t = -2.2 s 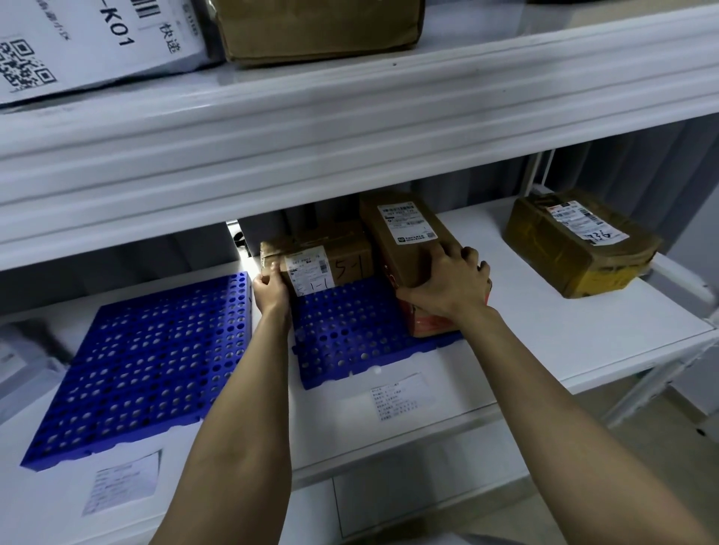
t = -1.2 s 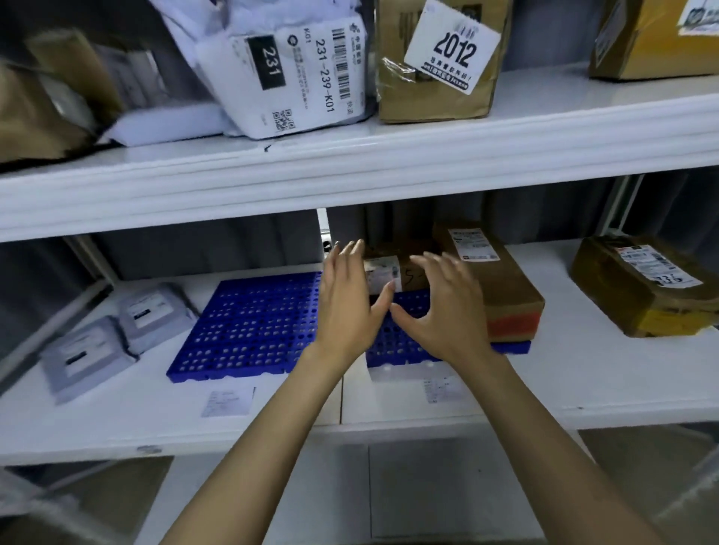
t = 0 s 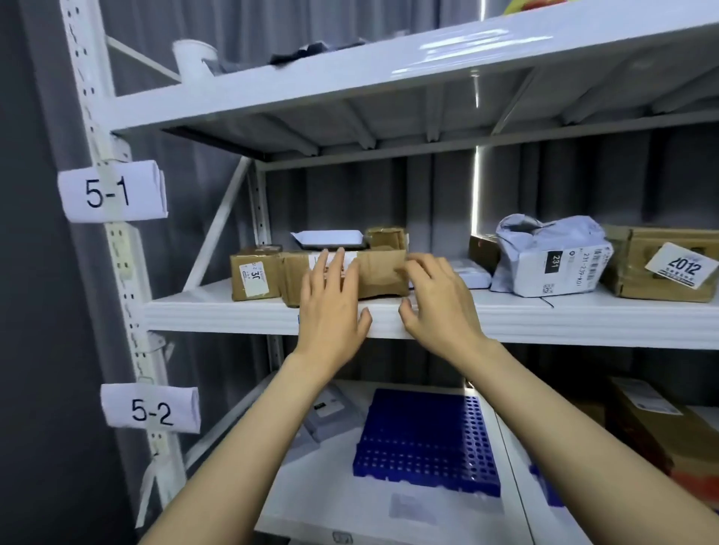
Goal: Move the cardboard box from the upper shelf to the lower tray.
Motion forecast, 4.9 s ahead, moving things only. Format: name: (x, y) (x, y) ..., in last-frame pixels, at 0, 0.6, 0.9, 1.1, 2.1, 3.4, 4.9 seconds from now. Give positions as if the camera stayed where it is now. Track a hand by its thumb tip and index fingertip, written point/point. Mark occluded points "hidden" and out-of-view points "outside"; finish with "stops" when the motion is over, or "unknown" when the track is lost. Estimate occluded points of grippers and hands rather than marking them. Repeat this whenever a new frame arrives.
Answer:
wide taped cardboard box marked 1-3: (346, 276) (340, 277) (349, 281) (358, 281) (476, 445) (556, 443) (549, 434)
left hand: (363, 312)/(351, 263) (318, 264)/(295, 262) (302, 262)/(296, 274) (315, 279)/(296, 273) (410, 433)/(401, 410) (512, 428)/(494, 429) (528, 418)/(511, 419)
right hand: (409, 302)/(402, 276) (398, 245)/(409, 254) (397, 253)/(418, 261) (408, 267)/(427, 255) (559, 473)/(566, 438) (620, 445)/(623, 431) (617, 457)/(617, 432)

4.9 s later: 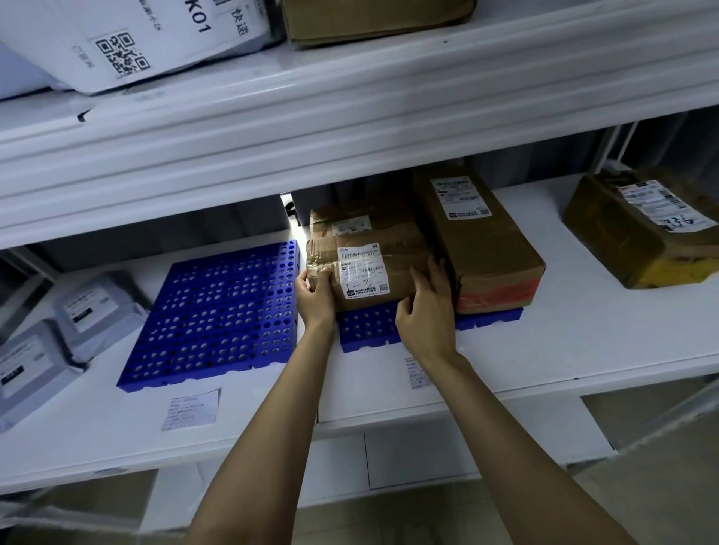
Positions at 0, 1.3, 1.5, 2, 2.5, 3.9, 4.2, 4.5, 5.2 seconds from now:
left hand: (324, 268)/(313, 269) (320, 270)/(320, 273) (319, 274)/(321, 275) (311, 297)/(285, 284) outside outside outside unknown
right hand: (406, 294)/(412, 263) (448, 266)/(502, 233) (446, 273)/(496, 241) (366, 330)/(401, 281) (123, 357)/(108, 280) outside outside outside unknown

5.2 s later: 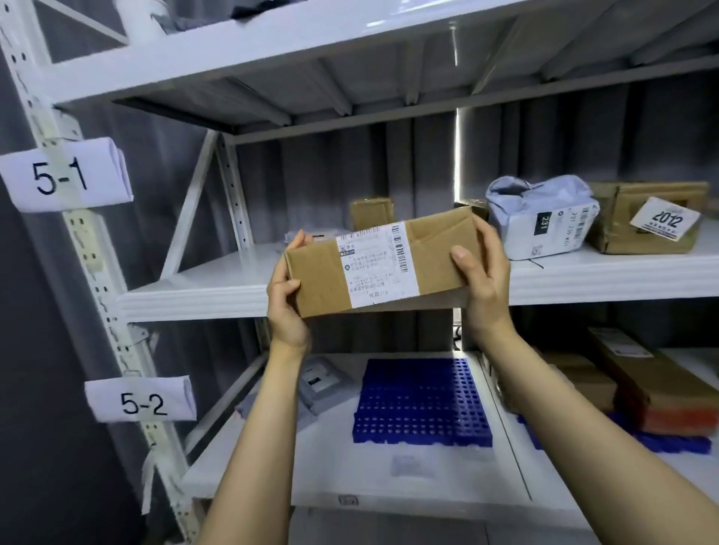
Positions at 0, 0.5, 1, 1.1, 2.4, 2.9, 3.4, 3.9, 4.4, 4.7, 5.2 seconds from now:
cardboard box with red tape and white labels: (384, 263) (496, 385) (571, 448) (581, 448) (571, 414) (573, 412) stops
left hand: (301, 274)/(309, 237) (411, 383)/(412, 332) (519, 459)/(497, 396) (533, 455)/(508, 395) (551, 423)/(520, 389) (568, 424)/(522, 390) (569, 410)/(521, 390) (558, 409)/(522, 393) (568, 408)/(530, 387) (571, 413)/(530, 388) (636, 417)/(601, 364)
right hand: (454, 245)/(454, 220) (580, 390)/(571, 361) (636, 460)/(635, 418) (644, 466)/(645, 422) (626, 421)/(644, 411) (631, 424)/(647, 410) (635, 426)/(650, 411) (638, 427)/(653, 412) (635, 428)/(648, 409) (635, 432)/(651, 411) (681, 419)/(703, 395)

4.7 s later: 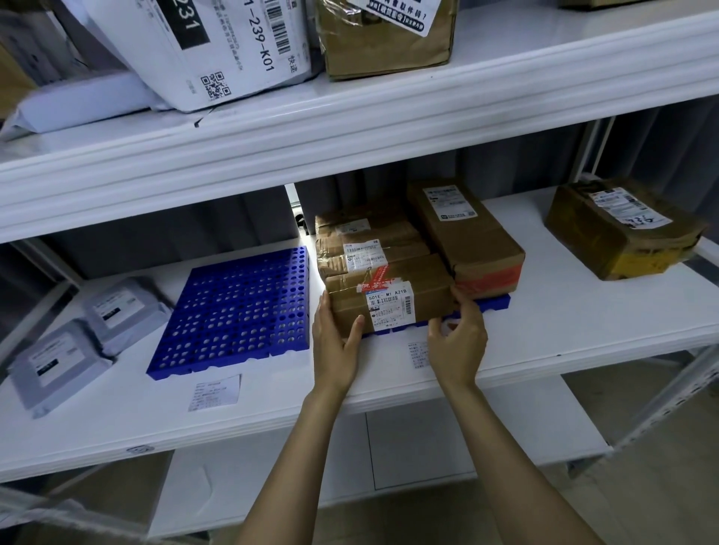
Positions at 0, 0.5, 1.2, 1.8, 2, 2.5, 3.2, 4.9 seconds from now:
crumpled gray mailer bag labeled 231: (202, 47) (202, 47) (202, 47) (202, 47) (199, 8) (271, 12) outside (51, 25)
long narrow cardboard box with barcode label: hidden hidden (129, 4) (129, 4) (129, 4) (129, 4) (174, 19) outside
left hand: (365, 311)/(329, 287) (398, 323)/(363, 264) (121, 107)/outside (49, 80)/outside (137, 50)/outside (180, 10)/outside outside outside/(27, 31)
right hand: (432, 314)/(451, 288) (453, 310)/(476, 280) outside outside outside outside outside outside

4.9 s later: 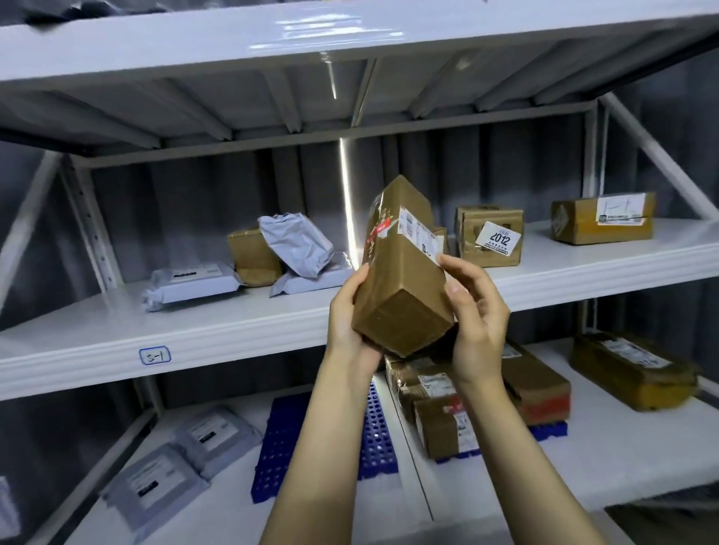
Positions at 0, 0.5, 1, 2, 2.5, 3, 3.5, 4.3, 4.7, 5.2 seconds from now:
long narrow cardboard box with barcode label: (401, 267) (428, 381) (511, 473) (493, 370) (483, 355) (478, 354) (476, 354) (470, 362) stops
right hand: (448, 278)/(444, 258) (468, 366)/(470, 354) (556, 449)/(548, 449) (519, 376)/(524, 379) (503, 357)/(503, 373) (497, 356)/(492, 363) (496, 359)/(495, 355) (500, 364)/(497, 347) (473, 309)/(462, 291) (401, 247)/(409, 228)

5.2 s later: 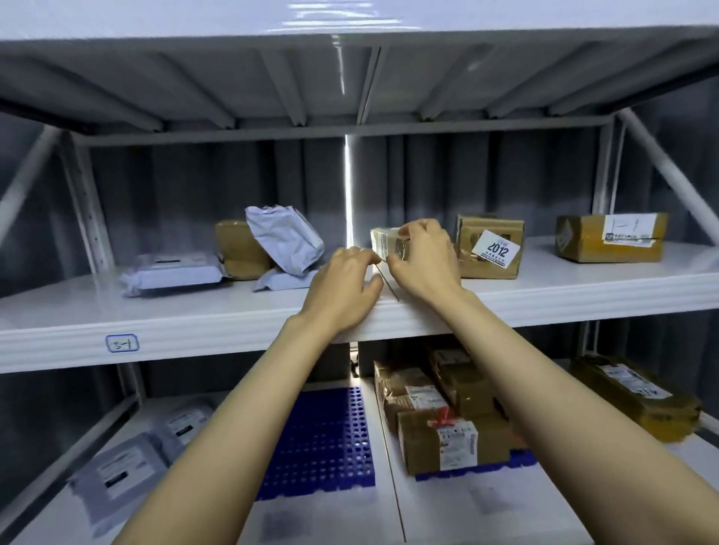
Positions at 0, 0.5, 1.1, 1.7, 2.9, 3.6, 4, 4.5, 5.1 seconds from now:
long cardboard box with 5-2 sticker: (389, 244) (389, 244) (397, 247) (387, 233) (426, 481) (427, 497) (413, 481) (403, 433) (414, 381)
left hand: (376, 274)/(376, 260) (368, 264)/(361, 249) (365, 262)/(357, 252) (361, 227)/(362, 245) outside/(395, 475) (444, 544)/(390, 469) (422, 502)/(384, 466) (410, 440)/(379, 426) (431, 390)/(398, 379)
right hand: (392, 251)/(403, 231) (389, 257)/(405, 213) (398, 250)/(419, 225) (389, 275)/(430, 244) (417, 539)/(427, 485) (458, 503)/(438, 501) (429, 500)/(418, 490) (430, 439)/(430, 429) (455, 402)/(455, 392)

